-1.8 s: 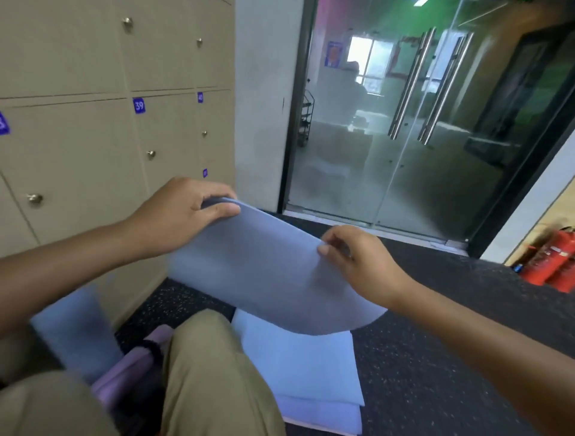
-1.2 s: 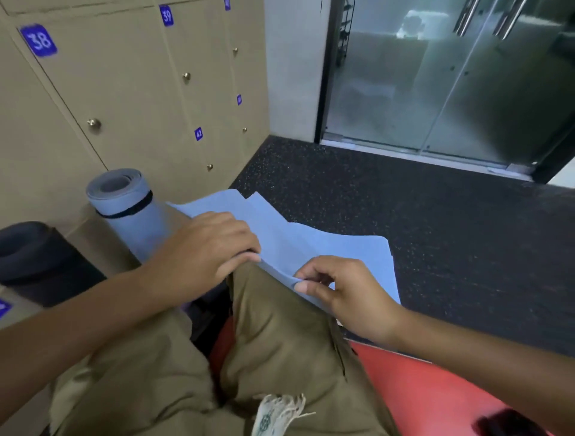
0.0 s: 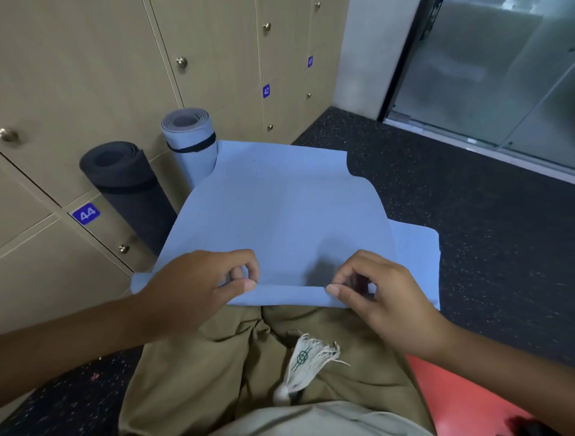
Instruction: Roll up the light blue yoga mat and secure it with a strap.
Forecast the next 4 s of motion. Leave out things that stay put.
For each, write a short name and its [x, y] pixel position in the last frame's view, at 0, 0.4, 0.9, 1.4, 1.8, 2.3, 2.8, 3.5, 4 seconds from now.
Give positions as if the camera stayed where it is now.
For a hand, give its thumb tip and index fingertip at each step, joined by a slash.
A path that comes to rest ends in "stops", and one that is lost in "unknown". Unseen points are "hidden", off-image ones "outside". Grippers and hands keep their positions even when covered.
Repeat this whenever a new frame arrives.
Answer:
light blue yoga mat: [279, 223] [279, 224] [278, 222] [281, 220] [283, 213] [281, 209] [282, 207] [281, 203] [280, 193]
left hand: [252, 281]/[251, 284] [264, 310]/[251, 293] [263, 304]/[246, 292] [260, 277]/[243, 288] [268, 271]/[234, 265] [267, 269]/[237, 263] [265, 258]/[252, 259] [264, 254]/[247, 263] [268, 258]/[259, 246]
right hand: [329, 286]/[339, 292] [323, 292]/[331, 294] [320, 305]/[328, 285] [324, 289]/[327, 286] [320, 273]/[340, 275] [322, 270]/[345, 267] [323, 286]/[332, 265] [320, 253]/[329, 260] [318, 242]/[326, 235]

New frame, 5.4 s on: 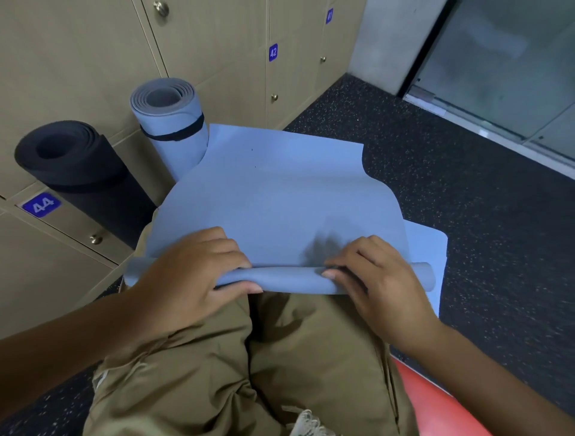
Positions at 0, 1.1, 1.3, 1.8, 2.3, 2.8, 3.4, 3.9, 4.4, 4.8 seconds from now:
light blue yoga mat: [280, 214] [284, 201] [283, 200] [287, 191] [291, 189] [292, 177] [319, 176] [345, 175] [341, 168] [379, 197]
left hand: [261, 282]/[246, 278] [270, 267]/[250, 241] [270, 256]/[253, 241] [273, 233]/[266, 223] [275, 229]/[265, 220] [280, 197]/[272, 201] [311, 217]/[292, 206] [331, 196]/[312, 203] [349, 179]/[319, 189] [376, 234]/[351, 211]
right hand: [330, 263]/[331, 261] [316, 247]/[324, 227] [319, 234]/[331, 231] [319, 239]/[324, 234] [322, 219]/[326, 221] [322, 208]/[320, 206] [347, 223]/[352, 199] [378, 210]/[376, 205] [367, 207]/[367, 196] [410, 219]/[400, 218]

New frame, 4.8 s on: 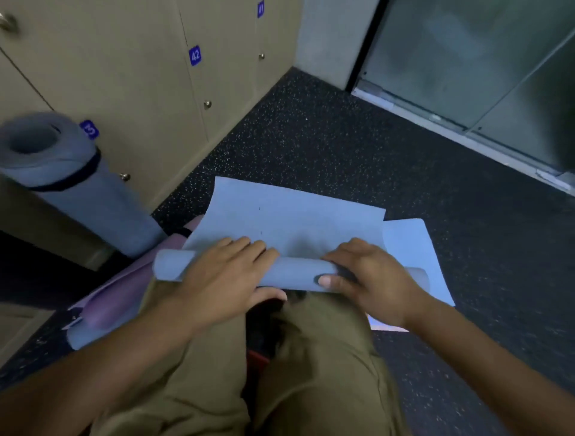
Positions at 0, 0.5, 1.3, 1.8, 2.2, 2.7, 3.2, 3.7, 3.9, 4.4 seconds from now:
light blue yoga mat: [292, 247] [282, 270] [245, 378] [256, 353] [253, 333] [260, 318] [262, 299] [264, 285] [273, 278] [276, 268]
left hand: [288, 295]/[265, 263] [270, 315]/[246, 251] outside/[238, 377] [250, 397]/[242, 371] [239, 378]/[237, 336] [249, 345]/[248, 304] [256, 337]/[258, 291] [266, 300]/[268, 265] [271, 287]/[275, 251] [279, 295]/[265, 244]
right hand: [322, 278]/[319, 267] [341, 292]/[357, 257] outside/[310, 386] [311, 405]/[322, 359] [310, 372]/[309, 321] [314, 343]/[322, 309] [314, 306]/[304, 276] [309, 309]/[319, 270] [314, 294]/[319, 260] [318, 274]/[317, 245]

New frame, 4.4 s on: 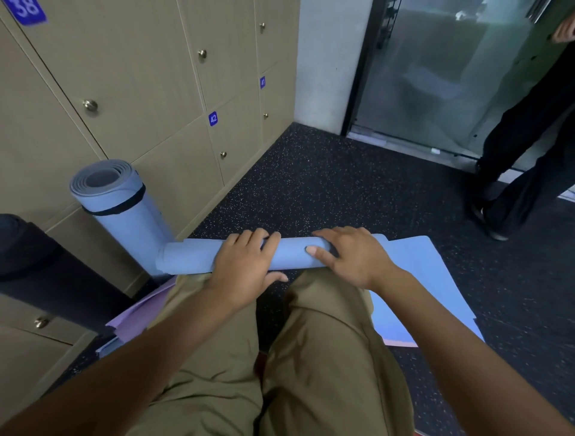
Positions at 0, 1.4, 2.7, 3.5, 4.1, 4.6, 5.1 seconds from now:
light blue yoga mat: [280, 253] [298, 242] [261, 368] [357, 354] [365, 340] [383, 337] [384, 334]
left hand: [285, 279]/[270, 237] [302, 267]/[288, 244] [305, 357]/[286, 304] [438, 415]/[438, 339] [436, 403]/[423, 336] [443, 391]/[426, 336] [439, 386]/[420, 334]
right hand: [311, 247]/[313, 235] [362, 168]/[382, 136] [249, 325]/[246, 248] outside/[555, 387] outside outside outside/[543, 418]

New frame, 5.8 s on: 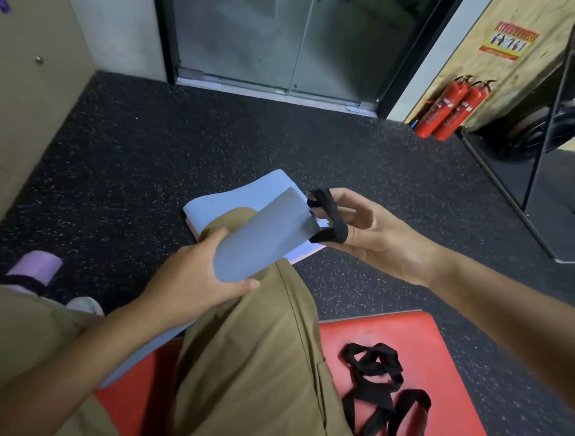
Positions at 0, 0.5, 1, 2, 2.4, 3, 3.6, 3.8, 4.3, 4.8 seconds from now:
light blue yoga mat: [207, 283] [195, 287] [174, 278] [146, 245] [67, 139] outside outside [48, 275] stops
black elastic strap: [329, 217] [273, 225] [235, 224] [208, 184] [151, 93] [42, 220] [15, 274] [66, 292] [66, 292] hidden
light blue yoga mat: [247, 200] [247, 200] [247, 200] [247, 200] [247, 200] [247, 200] [247, 200] [247, 200] [247, 200] [246, 216]
left hand: [259, 286]/[236, 247] [253, 291]/[223, 251] [230, 281]/[207, 245] [199, 231]/[179, 207] [141, 137]/[111, 109] [33, 246]/outside [3, 276]/outside [18, 262]/outside [119, 222]/[111, 217] [139, 236]/[130, 237]
right hand: [328, 233]/[308, 203] [272, 268]/[255, 197] [237, 235]/[242, 167] [224, 164]/[232, 132] [203, 126]/[203, 116] [164, 184]/[167, 182] [143, 209]/[145, 207] [151, 211]/[153, 209] [188, 228]/[187, 222] [204, 253]/[197, 238]

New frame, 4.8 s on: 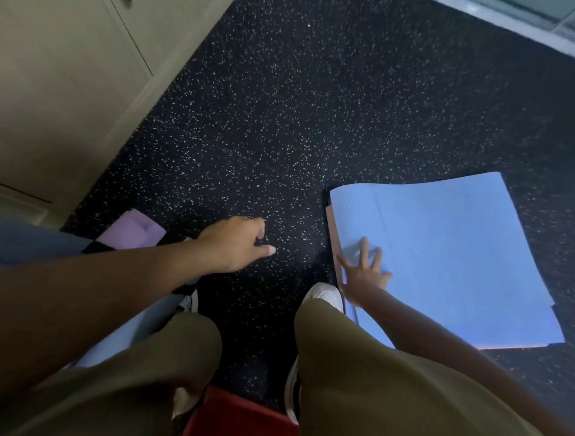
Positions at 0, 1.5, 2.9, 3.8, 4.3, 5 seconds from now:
light blue yoga mat: [436, 256] outside hidden hidden hidden outside
left hand: [275, 248]/[260, 238] outside unknown

